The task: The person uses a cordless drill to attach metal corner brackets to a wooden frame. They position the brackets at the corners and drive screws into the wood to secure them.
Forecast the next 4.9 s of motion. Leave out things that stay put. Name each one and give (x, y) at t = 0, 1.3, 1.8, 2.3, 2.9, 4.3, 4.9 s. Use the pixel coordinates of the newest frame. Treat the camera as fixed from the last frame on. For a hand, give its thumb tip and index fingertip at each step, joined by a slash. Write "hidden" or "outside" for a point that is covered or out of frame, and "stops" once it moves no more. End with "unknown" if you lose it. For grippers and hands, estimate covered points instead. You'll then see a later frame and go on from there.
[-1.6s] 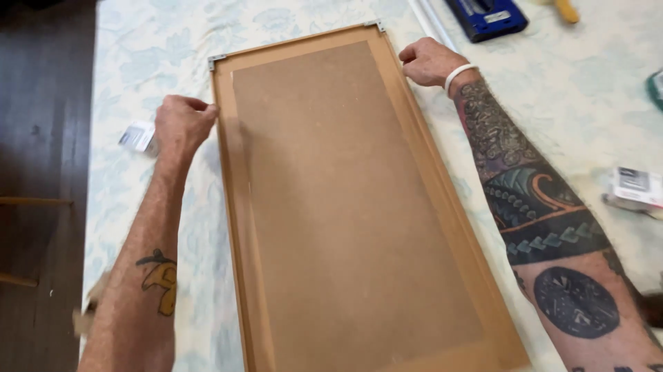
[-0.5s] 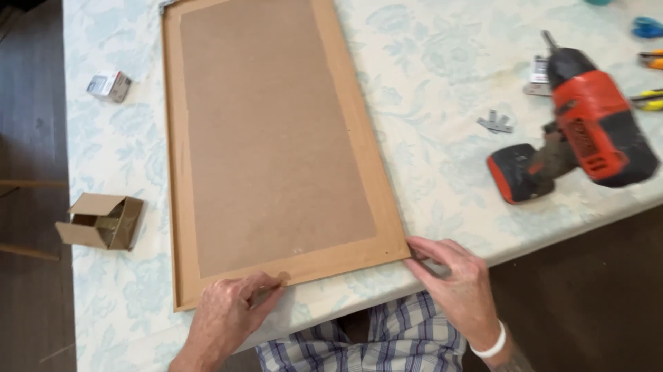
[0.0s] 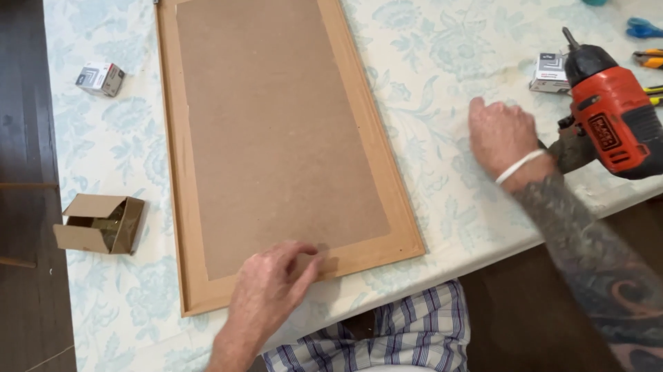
metal corner bracket: hidden (429, 248) (432, 259) (441, 279) (441, 282) (419, 240) (420, 233)
left hand: (322, 260)/(316, 253) (420, 247)/(420, 230) (418, 248)/(421, 248) (443, 293)/(443, 293) (429, 295)/(428, 282) (408, 251)/(416, 246) (413, 254)/(420, 240)
right hand: (480, 124)/(478, 125) (440, 252)/(435, 229) (442, 256)/(437, 241) (456, 287)/(451, 271) (440, 298)/(441, 289) (424, 250)/(427, 246) (427, 247)/(429, 242)

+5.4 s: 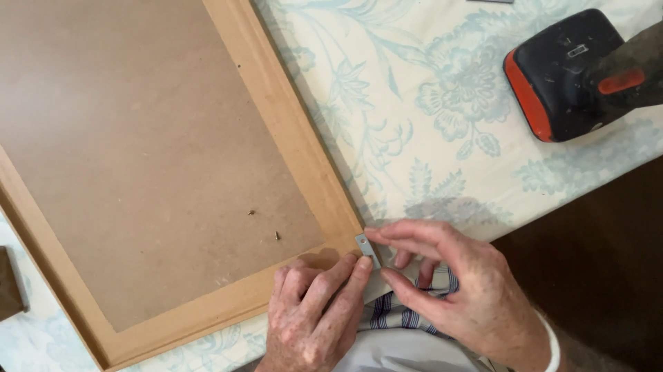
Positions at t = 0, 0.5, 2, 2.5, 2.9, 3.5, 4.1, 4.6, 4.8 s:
metal corner bracket: (367, 250) (366, 252) hidden (358, 246) (347, 256) (343, 267) (344, 263) (349, 257) (351, 259)
small screw: (278, 236) (278, 236) hidden (388, 249) (363, 266) (366, 267) (370, 268) (412, 201) (412, 201)
left hand: (360, 286)/(366, 260) (356, 282)/(362, 261) (321, 297)/(342, 273) (363, 274)/(355, 265) (342, 281)/(340, 276) (328, 288)/(342, 287) (345, 288)/(347, 280) (349, 276)/(350, 275) (348, 279)/(351, 276)
right hand: (383, 272)/(379, 232) (388, 279)/(394, 260) (289, 223)/(263, 222) (394, 262)/(385, 252) (377, 280)/(368, 271) (389, 266)/(383, 264) (372, 267)/(374, 261) (473, 195)/(469, 179) (614, 120)/outside

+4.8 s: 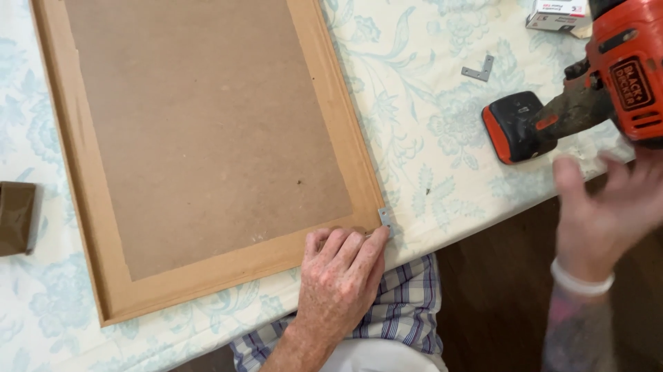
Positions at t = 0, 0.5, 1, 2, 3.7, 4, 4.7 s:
orange and black cordless drill: (596, 93) (595, 206) (560, 218) (567, 281) hidden (543, 275) (540, 141)
left hand: (380, 237)/(385, 231) (377, 240)/(380, 227) (371, 238)/(377, 219) (424, 254)/(421, 244) (390, 258)/(378, 241) (370, 245)/(371, 242) (376, 241)/(381, 236)
right hand: (550, 146)/(597, 126) (565, 202)/(559, 215) (527, 229)/(534, 244) (541, 295)/(521, 294) unknown

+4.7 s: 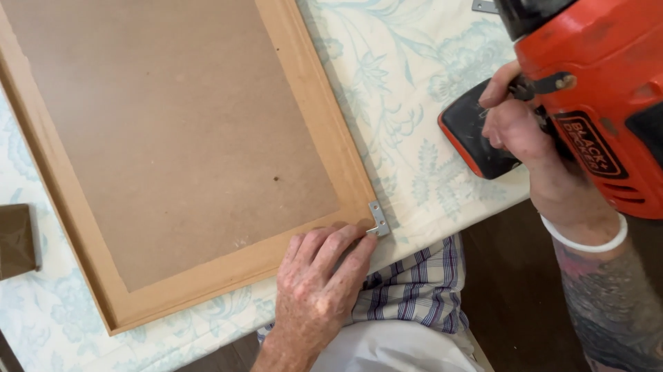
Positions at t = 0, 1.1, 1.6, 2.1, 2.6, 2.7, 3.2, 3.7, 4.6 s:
orange and black cordless drill: (580, 103) (541, 129) stops
left hand: (365, 246)/(371, 238) (355, 249)/(368, 238) (349, 250)/(364, 239) (352, 251)/(365, 240) (359, 242)/(367, 233) (361, 245)/(368, 229) (360, 245)/(369, 234) (365, 246)/(363, 240) (357, 251)/(365, 243)
right hand: (497, 99)/(487, 111) (431, 232)/(463, 232) (387, 241)/(380, 209) (387, 235)/(377, 209) (384, 235)/(372, 214) stops

